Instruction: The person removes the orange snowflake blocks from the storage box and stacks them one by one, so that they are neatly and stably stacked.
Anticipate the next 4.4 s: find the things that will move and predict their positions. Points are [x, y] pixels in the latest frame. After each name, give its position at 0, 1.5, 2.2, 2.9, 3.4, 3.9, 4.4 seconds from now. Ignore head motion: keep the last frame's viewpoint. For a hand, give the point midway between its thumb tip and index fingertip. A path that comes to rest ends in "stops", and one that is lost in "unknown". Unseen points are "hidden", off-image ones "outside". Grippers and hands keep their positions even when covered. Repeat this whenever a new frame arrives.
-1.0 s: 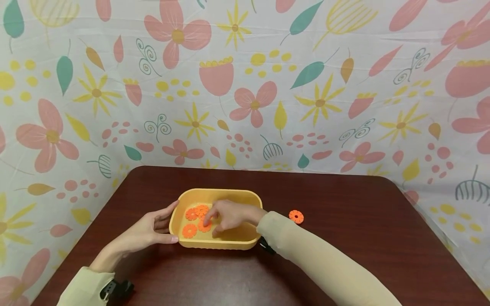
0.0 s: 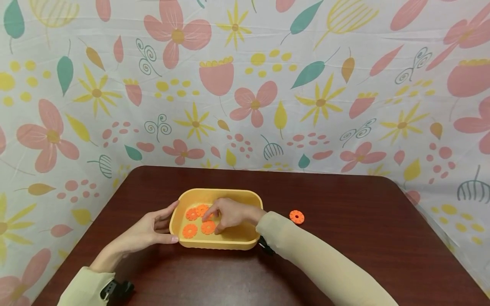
orange snowflake block: [208, 227] [209, 226] [210, 228] [215, 220] [238, 209] [271, 205] [297, 213]
right hand: [218, 229] [218, 227] [218, 230] [225, 220] [245, 211] [278, 207] [305, 213]

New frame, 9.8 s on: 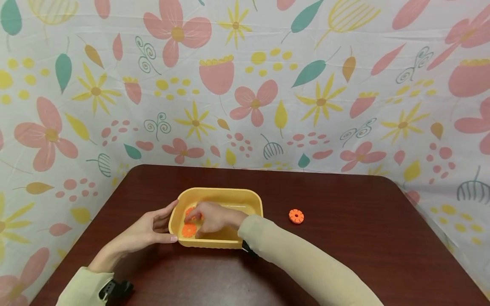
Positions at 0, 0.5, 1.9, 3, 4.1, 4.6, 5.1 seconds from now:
orange snowflake block: [189, 230] [195, 231] [208, 226] [208, 229] [214, 226] [214, 226] [218, 215]
right hand: [198, 232] [206, 231] [218, 228] [217, 228] [220, 229] [220, 229] [225, 217]

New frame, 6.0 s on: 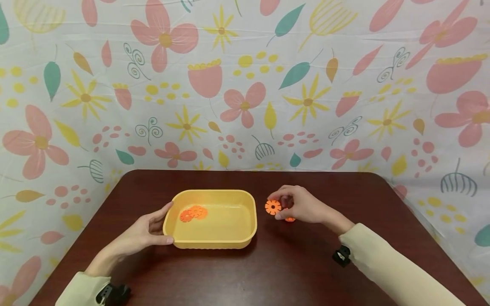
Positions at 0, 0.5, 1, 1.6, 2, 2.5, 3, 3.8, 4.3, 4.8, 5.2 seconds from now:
orange snowflake block: [273, 207] [294, 211] [294, 212] [290, 213] stops
right hand: [279, 208] [300, 212] [301, 212] [297, 214] [297, 214] [297, 213] [278, 207] [221, 216] [209, 217] stops

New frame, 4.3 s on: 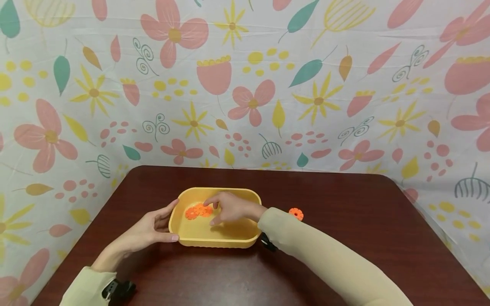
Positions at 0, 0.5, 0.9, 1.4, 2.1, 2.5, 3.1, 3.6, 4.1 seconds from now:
orange snowflake block: [204, 210] [204, 211] [204, 212] [202, 213] [204, 226] [204, 227] [204, 226] [204, 222] [205, 217]
right hand: [215, 216] [212, 217] [214, 219] [211, 217] [214, 225] [214, 227] [212, 226] [212, 221] [211, 217]

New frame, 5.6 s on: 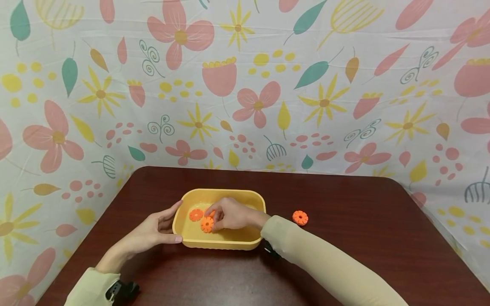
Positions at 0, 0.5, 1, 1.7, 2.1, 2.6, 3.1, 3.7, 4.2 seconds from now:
orange snowflake block: [207, 224] [210, 218] [224, 210] [259, 204] [280, 205] [298, 209] [303, 214] stops
right hand: [216, 225] [220, 219] [233, 210] [269, 205] [291, 206] [309, 209] [313, 214] stops

